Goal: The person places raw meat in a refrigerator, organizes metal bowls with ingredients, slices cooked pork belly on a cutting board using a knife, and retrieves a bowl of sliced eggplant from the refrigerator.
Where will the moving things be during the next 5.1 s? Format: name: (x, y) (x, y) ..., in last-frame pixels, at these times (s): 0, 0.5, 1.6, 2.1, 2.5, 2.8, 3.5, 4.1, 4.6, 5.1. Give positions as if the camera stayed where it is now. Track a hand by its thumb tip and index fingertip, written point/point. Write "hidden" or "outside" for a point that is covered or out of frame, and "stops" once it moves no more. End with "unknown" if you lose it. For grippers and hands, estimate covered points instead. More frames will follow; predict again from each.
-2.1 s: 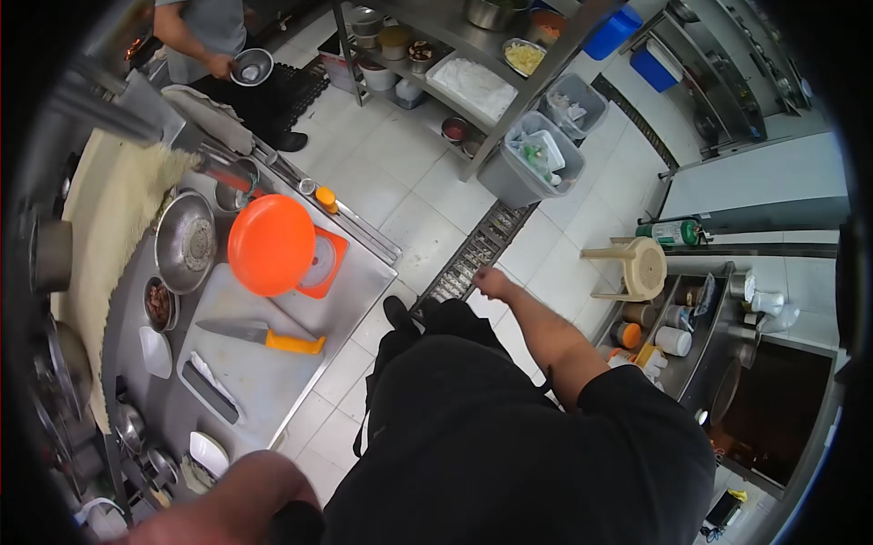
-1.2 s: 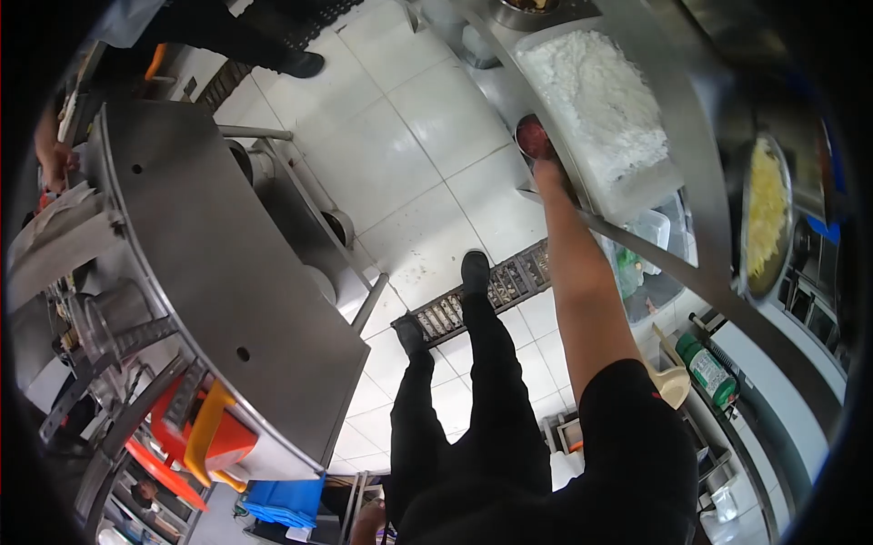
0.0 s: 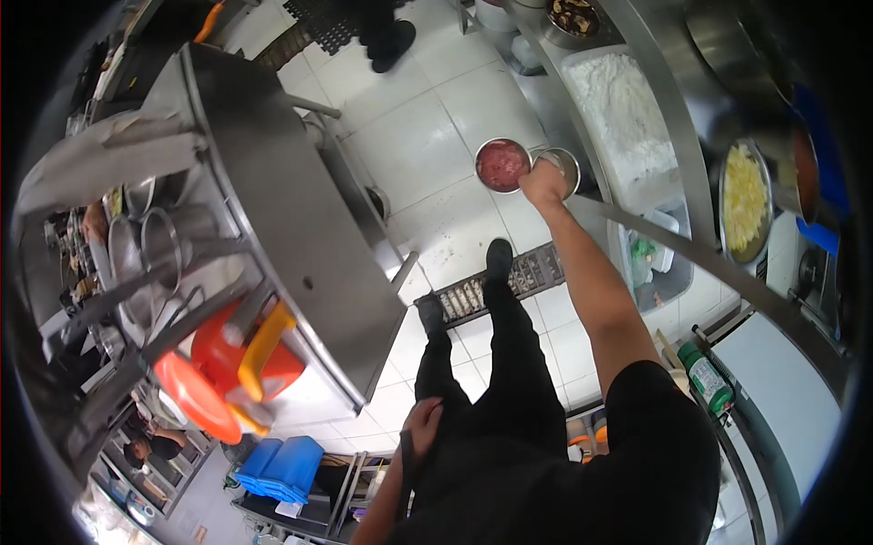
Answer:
small steel pot of raw meat: (502, 165) (431, 424) (637, 472) (716, 429) (776, 369) (805, 338) (835, 293) hidden hidden hidden
empty steel pot: (557, 170) (522, 401) (689, 464) (744, 418) (792, 368) (810, 329) (839, 296) hidden hidden hidden
left hand: (439, 411)/(437, 401) (417, 450)/(424, 438) (604, 479)/(609, 467) (688, 448)/(695, 433) (754, 387)/(755, 378) (796, 356)/(799, 351) (835, 291)/(829, 289) unknown
right hand: (523, 173)/(534, 173) (474, 397)/(493, 391) (651, 471)/(659, 459) (723, 422)/(723, 416) (779, 369)/(777, 366) (799, 330)/(797, 327) (834, 293)/(832, 292) unknown

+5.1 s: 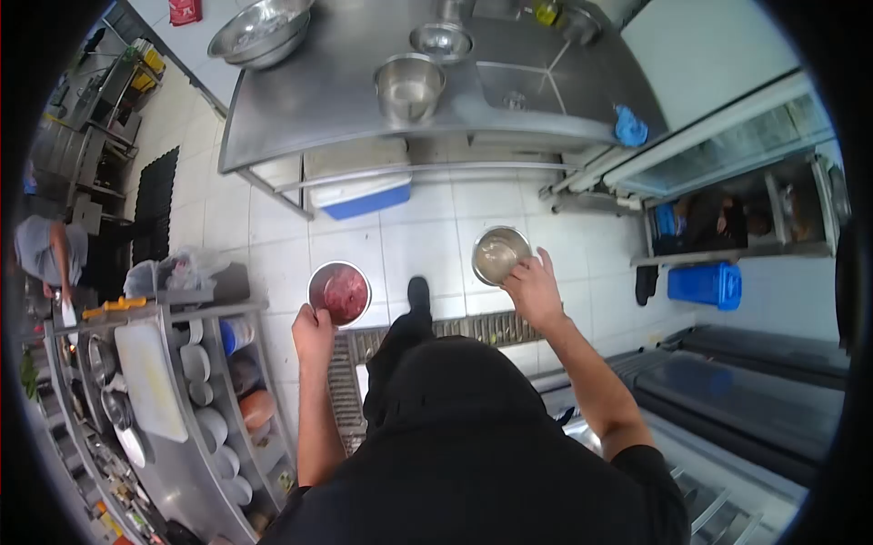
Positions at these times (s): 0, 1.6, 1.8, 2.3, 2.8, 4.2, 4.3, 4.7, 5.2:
small steel pot of raw meat: (340, 293) (579, 326) (628, 375) (691, 392) (700, 376) (686, 493) (678, 516) outside outside
glass refrigerator door: (709, 504) (709, 504) (709, 504) (709, 504) (700, 516) outside outside outside outside
left hand: (319, 309)/(319, 321) (581, 334)/(579, 337) (625, 374)/(622, 373) (691, 382)/(688, 378) (700, 367)/(697, 362) (669, 499)/(662, 491) (657, 522)/(653, 513) outside outside
right hand: (515, 286)/(510, 285) (507, 81)/(503, 70) (552, 257)/(542, 254) (758, 467)/(766, 466) (756, 472)/(754, 475) (795, 356)/(789, 373) (789, 359)/(784, 374) (781, 366)/(779, 377) (781, 367)/(781, 374)

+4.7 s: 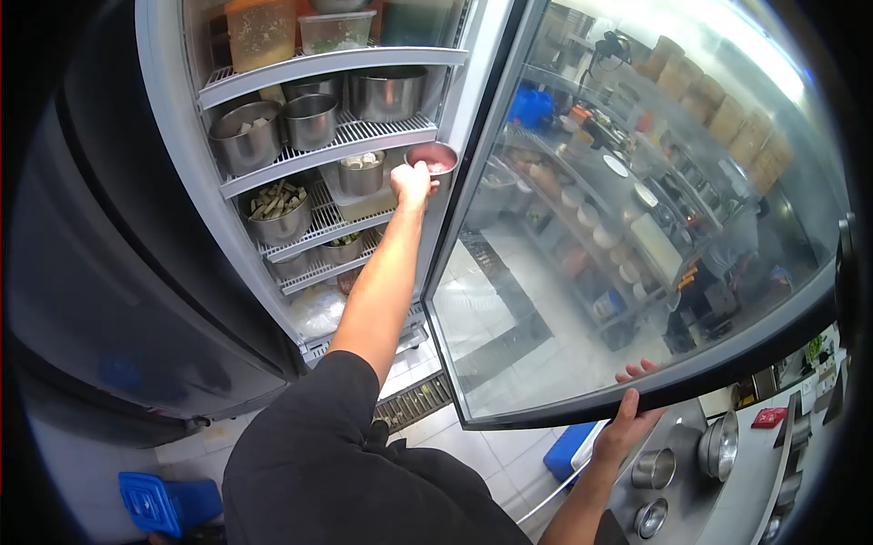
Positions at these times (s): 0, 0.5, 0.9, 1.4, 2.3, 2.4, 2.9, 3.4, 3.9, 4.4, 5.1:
small steel pot of raw meat: (431, 165) (409, 156) (408, 163) hidden hidden hidden hidden hidden hidden hidden hidden
glass refrigerator door: (634, 218) (628, 221) (633, 213) (341, 166) (329, 168) (323, 166) hidden hidden hidden hidden hidden
left hand: (420, 165)/(425, 173) (412, 153)/(412, 160) (441, 300)/(439, 307) (228, 336)/(262, 315) (249, 253)/(223, 273) (256, 267)/(237, 278) (433, 311)/(426, 325) (457, 259)/(451, 271) (424, 196)/(420, 207) (417, 152)/(415, 158) (394, 140)/(394, 147)
right hand: (636, 392)/(661, 366) (617, 401)/(646, 378) (555, 444)/(611, 403) (420, 485)/(400, 444) (531, 404)/(536, 411) (532, 408)/(536, 413) (550, 290)/(552, 297) (531, 242)/(533, 246) (520, 199)/(520, 203) (492, 174)/(492, 178) (436, 117)/(440, 121)

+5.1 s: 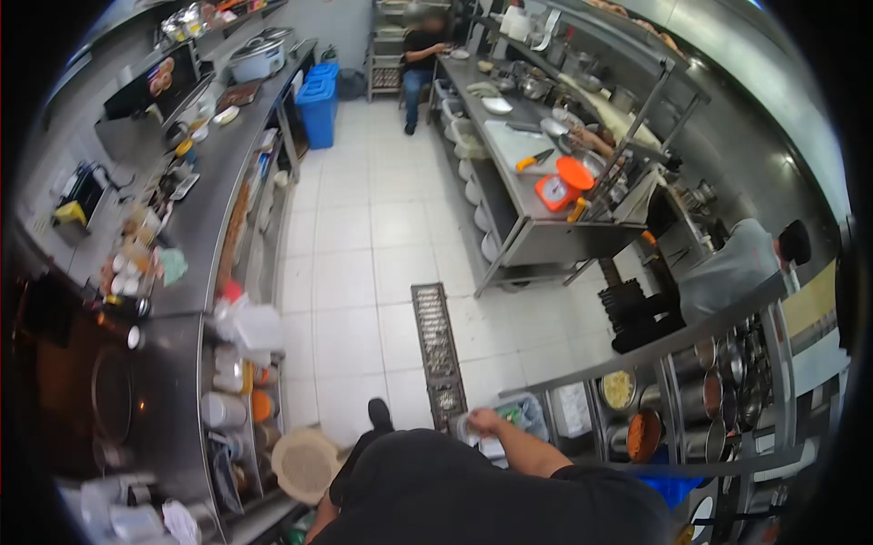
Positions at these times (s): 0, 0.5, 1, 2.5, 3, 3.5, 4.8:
left hand: (346, 488)/(347, 493) (302, 320)/(303, 326) (346, 295)/(347, 303) (455, 96)/(456, 89) (488, 89)/(489, 86) stops
right hand: (466, 416)/(472, 423) (461, 350)/(464, 355) (454, 233)/(458, 240) (483, 104)/(488, 112) (492, 102)/(490, 109) (479, 101)/(476, 107) (480, 144)/(477, 150)

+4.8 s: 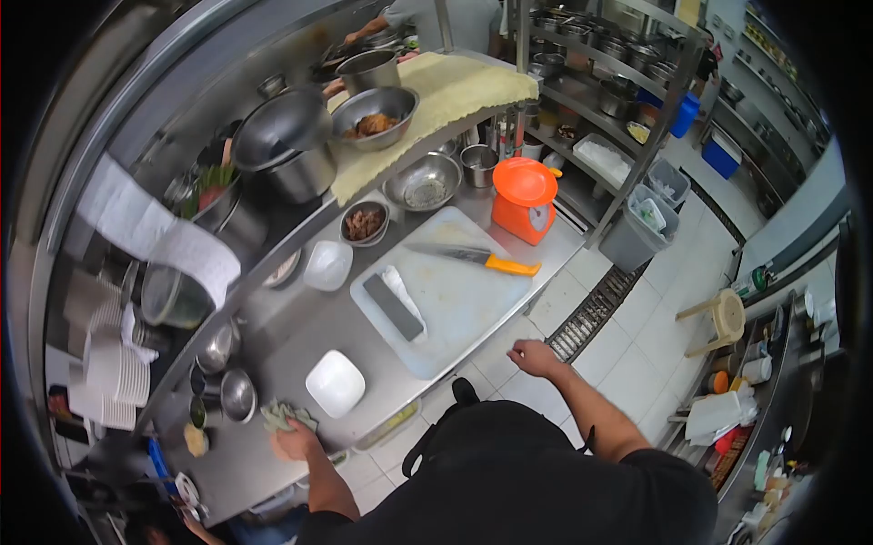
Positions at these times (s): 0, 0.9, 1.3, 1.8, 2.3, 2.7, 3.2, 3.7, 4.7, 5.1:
shallow steel mixing bowl: (237, 395) (237, 395) (237, 395) (237, 395) (237, 395) (242, 405) (233, 423) (228, 433) stops
small steel bowl: hidden hidden hidden hidden (315, 304) (232, 404) (234, 421) (227, 431) stops
empty steel canister: (477, 165) (477, 165) (477, 165) (477, 165) (477, 165) (477, 165) (477, 165) (477, 165) (381, 214) (331, 244)
left hand: (288, 416)/(282, 429) (351, 463)/(333, 471) (365, 472)/(350, 482) (327, 447)/(316, 457) (243, 422)/(250, 426) (246, 423)/(249, 422) (236, 441)/(244, 437) (289, 430)/(277, 437) (297, 425)/(281, 439) (281, 423)/(263, 430)
right hand: (510, 354)/(516, 355) (448, 134)/(449, 128) (450, 137)/(452, 130) (447, 142)/(449, 132) (335, 290)/(334, 285) (244, 402)/(244, 400) (318, 338)/(312, 330) (464, 180)/(477, 166) (458, 132)/(451, 131) (345, 237)/(344, 239)

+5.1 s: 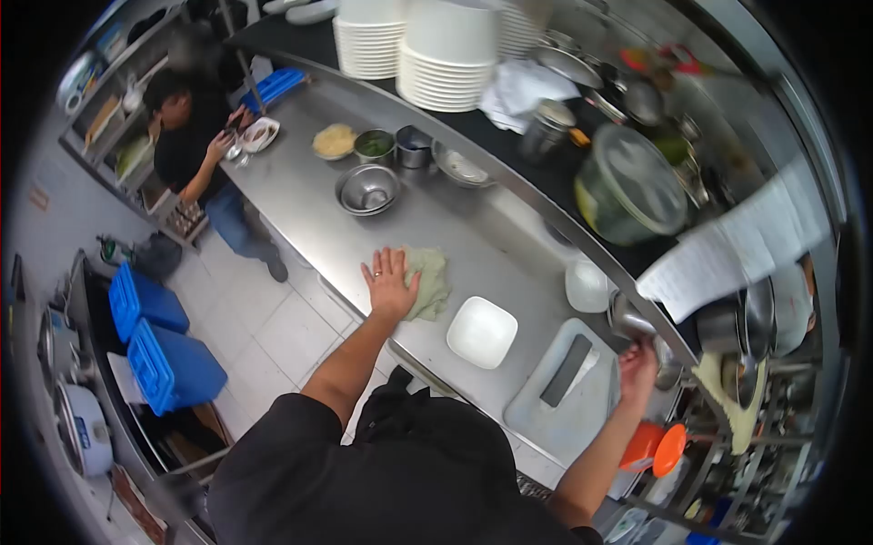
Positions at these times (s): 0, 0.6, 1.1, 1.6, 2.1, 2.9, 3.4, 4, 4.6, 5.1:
green and pink cloth: (420, 282) (412, 277) (425, 270) (422, 280) (432, 302) (419, 299) stops
empty steel canister: (632, 317) (361, 174) (367, 182) (367, 182) (367, 182) (367, 182) (367, 182) (367, 182) (367, 182) hidden
steel pot of beaten egg: hidden (385, 82) (385, 82) (385, 82) (385, 82) (385, 82) (385, 82) (375, 88) (380, 136) (463, 415)
left hand: (416, 275)/(398, 251) (409, 270)/(391, 245) (413, 274)/(398, 248) (423, 277)/(409, 253) (435, 315)/(419, 283) (307, 233)/(304, 216) (307, 214)/(303, 199) (307, 213)/(304, 199) (335, 187)/(338, 189) (394, 236)/(400, 231)
right hand: (645, 339)/(642, 337) (359, 191)/(363, 188) (370, 228)/(376, 200) (517, 399)/(539, 384) (504, 477)/(520, 465) (341, 151)/(346, 141) (379, 76)/(383, 84) (385, 78)/(385, 78) (402, 146)/(400, 151) (453, 463)/(450, 475)

